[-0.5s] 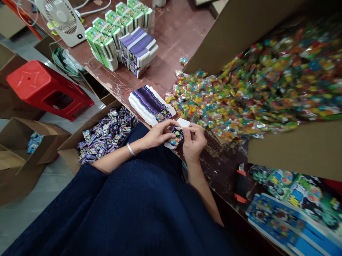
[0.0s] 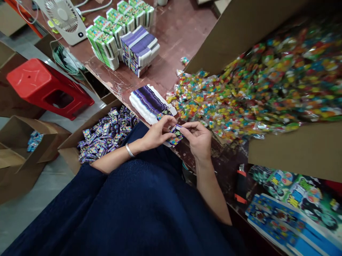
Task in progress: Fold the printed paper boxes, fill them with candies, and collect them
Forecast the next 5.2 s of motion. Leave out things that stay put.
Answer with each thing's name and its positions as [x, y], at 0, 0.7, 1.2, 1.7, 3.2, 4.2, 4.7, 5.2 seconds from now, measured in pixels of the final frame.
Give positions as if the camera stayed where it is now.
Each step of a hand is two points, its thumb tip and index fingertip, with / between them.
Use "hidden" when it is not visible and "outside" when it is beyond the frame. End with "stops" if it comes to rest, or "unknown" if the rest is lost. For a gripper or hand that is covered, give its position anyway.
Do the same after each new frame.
purple printed paper box: [176, 136] [174, 143] [179, 139] [182, 132] [178, 136] hidden hidden hidden
purple printed paper box: [165, 114] [165, 114] [165, 114] [165, 114] [165, 114] [165, 114] [175, 131] [178, 128]
wrapped colorful candy packet: hidden hidden [224, 132] [196, 129] hidden hidden hidden hidden
left hand: [176, 136]/[175, 125] [175, 141]/[171, 134] [170, 137]/[173, 131] [176, 138]/[176, 132] [178, 140]/[180, 126] [157, 121]/[161, 108] [172, 138]/[174, 132] [179, 133]/[178, 133]
right hand: [181, 127]/[184, 128] [185, 132]/[185, 130] [216, 128]/[216, 128] [199, 128]/[199, 129] [183, 126]/[183, 132] [166, 118]/[169, 111] [178, 128]/[183, 128] [184, 134]/[190, 127]

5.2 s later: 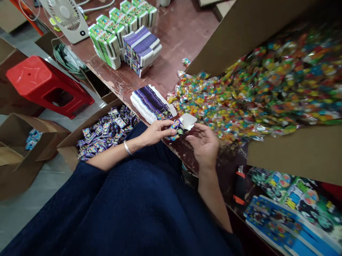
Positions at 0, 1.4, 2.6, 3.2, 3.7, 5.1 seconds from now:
purple printed paper box: [179, 128] [177, 136] [173, 129] [177, 133] [180, 137] hidden
wrapped colorful candy packet: hidden hidden [200, 126] [184, 127] hidden hidden
left hand: [180, 134]/[178, 133] [175, 137]/[177, 126] [169, 134]/[172, 128] [172, 138]/[178, 128] [181, 143]/[180, 130] [132, 128]/[138, 120]
right hand: [185, 134]/[191, 127] [184, 126]/[186, 129] [201, 130]/[202, 128] [189, 130]/[183, 122] [186, 132]/[186, 131] [185, 128]/[186, 123]

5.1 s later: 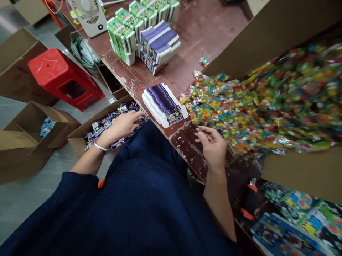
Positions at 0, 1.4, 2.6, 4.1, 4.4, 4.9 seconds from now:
purple printed paper box: [176, 117] [187, 144] [190, 134] [182, 140] [178, 141] [176, 124]
left hand: [141, 126]/[148, 118] [179, 156]/[193, 145] [192, 138]/[187, 124] [184, 137]/[189, 126] [181, 137]/[179, 130] [173, 133]/[175, 123]
right hand: [197, 131]/[198, 126] [188, 145]/[192, 145] [195, 134]/[192, 134] [191, 131]/[191, 134] [192, 130]/[190, 130] [202, 124]/[202, 121]

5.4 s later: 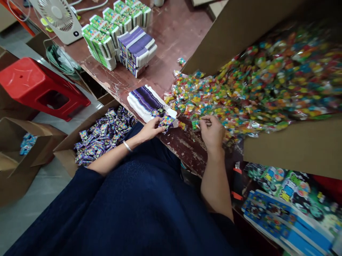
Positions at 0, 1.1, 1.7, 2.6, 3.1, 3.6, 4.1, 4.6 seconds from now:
purple printed paper box: [167, 120] [178, 132] [178, 134] [175, 134] hidden hidden hidden hidden
purple printed paper box: [159, 112] [159, 112] [159, 112] [159, 112] [159, 112] [167, 122] stops
wrapped green candy packet: [197, 124] [189, 123] hidden hidden hidden hidden hidden hidden
left hand: [166, 128]/[164, 124] [175, 135]/[176, 130] [180, 136]/[179, 126] [176, 137]/[177, 124] [129, 125]/[136, 119] [162, 128]/[164, 117] stops
right hand: [200, 121]/[200, 119] [192, 122]/[194, 122] [184, 128]/[184, 126] [181, 125]/[182, 129] [192, 126]/[191, 124] [175, 125]/[176, 119] [176, 123]/[177, 119] [172, 120]/[175, 122]

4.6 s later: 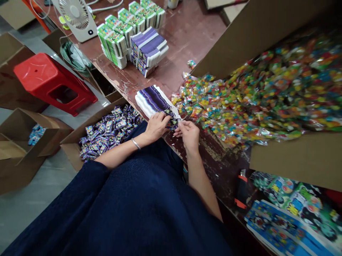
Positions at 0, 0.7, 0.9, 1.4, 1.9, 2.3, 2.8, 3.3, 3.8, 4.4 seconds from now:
purple printed paper box: [173, 124] [174, 145] [172, 148] [176, 130] [181, 134] [182, 134] [185, 137] [181, 142] [177, 125] [190, 128]
left hand: [168, 129]/[169, 119] [180, 154]/[186, 152] [184, 157]/[187, 152] [188, 131]/[184, 126] [183, 135]/[183, 129] [180, 136]/[179, 127] [182, 139]/[185, 128] [176, 138]/[168, 133] [170, 137]/[173, 124] [183, 137]/[182, 120]
right hand: [178, 122]/[180, 124] [186, 150]/[191, 145] [183, 158]/[186, 154] [187, 130]/[187, 135] [189, 129]/[189, 131] [186, 130]/[188, 131] [188, 131]/[188, 134] [195, 131]/[196, 132] [198, 125]/[200, 128] [192, 129]/[192, 123]

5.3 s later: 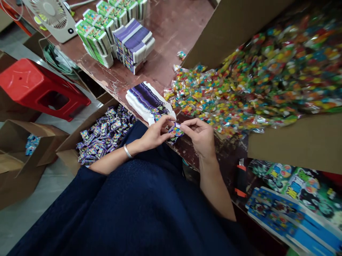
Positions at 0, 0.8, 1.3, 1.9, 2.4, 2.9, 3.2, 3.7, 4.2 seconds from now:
purple printed paper box: [161, 116] [161, 116] [165, 116] [172, 134] [174, 133] [177, 126] [178, 128] [174, 135] [170, 134]
right hand: [180, 125]/[183, 125] [182, 121]/[181, 119] [173, 119]/[175, 116] [188, 123]/[189, 124] [177, 136]/[181, 130] [180, 128]/[179, 129] [180, 126]/[187, 119] [181, 125]/[187, 126] [179, 123]/[181, 125]

